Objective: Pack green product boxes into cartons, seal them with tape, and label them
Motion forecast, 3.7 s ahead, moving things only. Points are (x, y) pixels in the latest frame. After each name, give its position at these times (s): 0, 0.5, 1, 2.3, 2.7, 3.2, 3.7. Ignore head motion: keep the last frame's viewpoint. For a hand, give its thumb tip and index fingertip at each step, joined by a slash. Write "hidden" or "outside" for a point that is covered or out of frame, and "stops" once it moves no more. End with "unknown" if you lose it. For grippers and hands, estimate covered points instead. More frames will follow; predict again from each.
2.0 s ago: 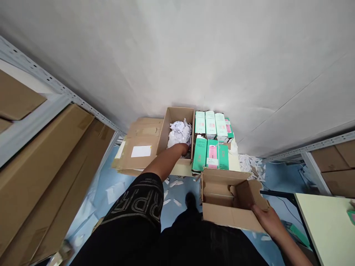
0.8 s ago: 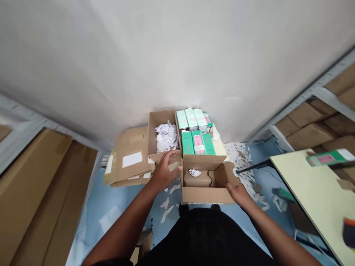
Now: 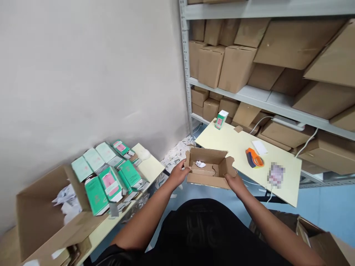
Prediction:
small brown shipping carton: (208, 168) (226, 147) (224, 134) (222, 136) (222, 136) (225, 137) (226, 138)
green product box: (221, 120) (221, 120) (221, 120) (223, 133) (222, 144) (224, 144) (225, 147)
crumpled white paper wad: (200, 164) (219, 147) (220, 137) hidden hidden hidden hidden
left hand: (189, 167)/(189, 159) (209, 145)/(209, 142) (213, 131)/(213, 131) (217, 114)/(212, 114) (216, 129)/(215, 129) (213, 137)/(215, 135) (212, 137)/(210, 136)
right hand: (224, 173)/(224, 171) (238, 159)/(238, 158) (235, 149)/(234, 150) (239, 129)/(237, 132) (233, 140)/(232, 144) (235, 142)/(237, 145) unknown

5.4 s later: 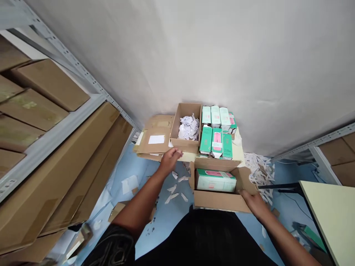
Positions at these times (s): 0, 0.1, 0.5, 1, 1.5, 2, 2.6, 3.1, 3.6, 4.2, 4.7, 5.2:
small brown shipping carton: (219, 186) (207, 180) (192, 174) (179, 164) (179, 164) (179, 161) (187, 161) (260, 193) (325, 234) outside outside outside
green product box: (216, 181) (204, 176) (191, 167) (180, 156) (181, 156) (180, 154) (189, 152) (265, 190) (340, 235) outside outside outside
crumpled white paper wad: hidden hidden hidden hidden hidden (182, 132) (195, 164) (260, 198) (323, 240) outside outside hidden
left hand: (181, 150)/(183, 154) (177, 141)/(178, 142) (181, 132)/(181, 130) (188, 131)/(192, 128) (191, 134)/(196, 129) (176, 135)/(184, 128) (167, 132)/(173, 122) unknown
right hand: (241, 188)/(238, 187) (228, 181)/(226, 181) (212, 171)/(210, 172) (198, 168)/(197, 171) (196, 170)/(194, 174) (197, 166)/(196, 169) (207, 171)/(207, 172) (284, 223)/(274, 219) outside outside outside outside

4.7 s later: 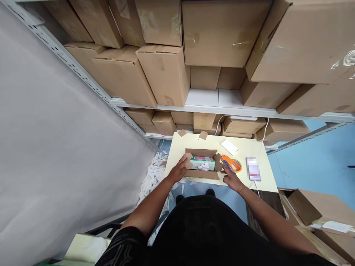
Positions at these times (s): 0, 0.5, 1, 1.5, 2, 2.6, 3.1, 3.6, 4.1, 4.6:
orange and blue tape dispenser: (231, 164) (231, 164) (231, 164) (230, 163) (219, 161) (202, 158) stops
left hand: (186, 165)/(188, 158) (185, 161)/(187, 159) (189, 162)/(190, 161) (193, 164)/(196, 164) (192, 163)/(195, 162) (189, 154)/(194, 156) (190, 157)/(193, 157) (189, 161)/(191, 158) (181, 157)/(182, 158) (183, 160)/(185, 159)
right hand: (222, 177)/(218, 163) (212, 169)/(214, 162) (211, 167)/(215, 163) (227, 169)/(230, 165) unknown

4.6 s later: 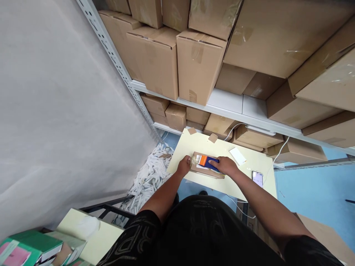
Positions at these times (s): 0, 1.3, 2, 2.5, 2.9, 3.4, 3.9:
orange and blue tape dispenser: (210, 163) (226, 167) (236, 175) (236, 180) (236, 176) (234, 173) (236, 174)
left hand: (189, 159)/(191, 158) (202, 173)/(199, 155) (202, 173)/(199, 155) (202, 173)/(199, 155) (202, 173)/(199, 155) (190, 165)/(188, 153) (195, 169)/(193, 161)
right hand: (209, 161)/(216, 164) (221, 163)/(230, 168) (228, 168)/(236, 174) (231, 170)/(236, 178) (235, 173)/(240, 181) (232, 179)/(233, 174) (219, 173)/(218, 171)

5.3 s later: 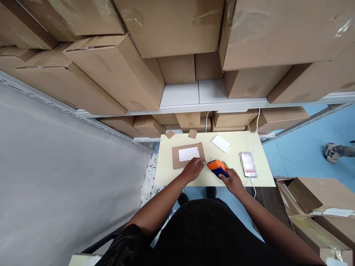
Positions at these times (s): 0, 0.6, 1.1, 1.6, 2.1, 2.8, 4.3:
small brown shipping carton: (188, 155) (188, 155) (188, 155) (189, 154) (186, 163) (184, 158) (182, 157)
orange and blue tape dispenser: (219, 168) (222, 174) (213, 185) (206, 183) (205, 167) (205, 181) (204, 155)
left hand: (204, 164)/(205, 165) (215, 161)/(213, 164) (210, 149)/(208, 145) (200, 145)/(199, 138) (178, 182)/(179, 164) (195, 175)/(187, 158) (184, 182)/(187, 160)
right hand: (220, 173)/(221, 172) (224, 174)/(226, 182) (217, 175)/(211, 183) (210, 173)/(205, 180) (207, 160)/(202, 165) (210, 173)/(203, 177) (205, 147)/(203, 153)

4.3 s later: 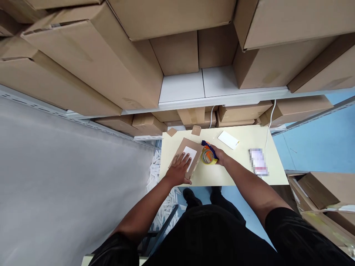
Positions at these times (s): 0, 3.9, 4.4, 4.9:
orange and blue tape dispenser: (209, 153) (216, 166) (214, 184) (215, 178)
right hand: (210, 144)/(208, 151) (218, 159)/(215, 164) (208, 172)/(210, 179) (204, 160)/(207, 163)

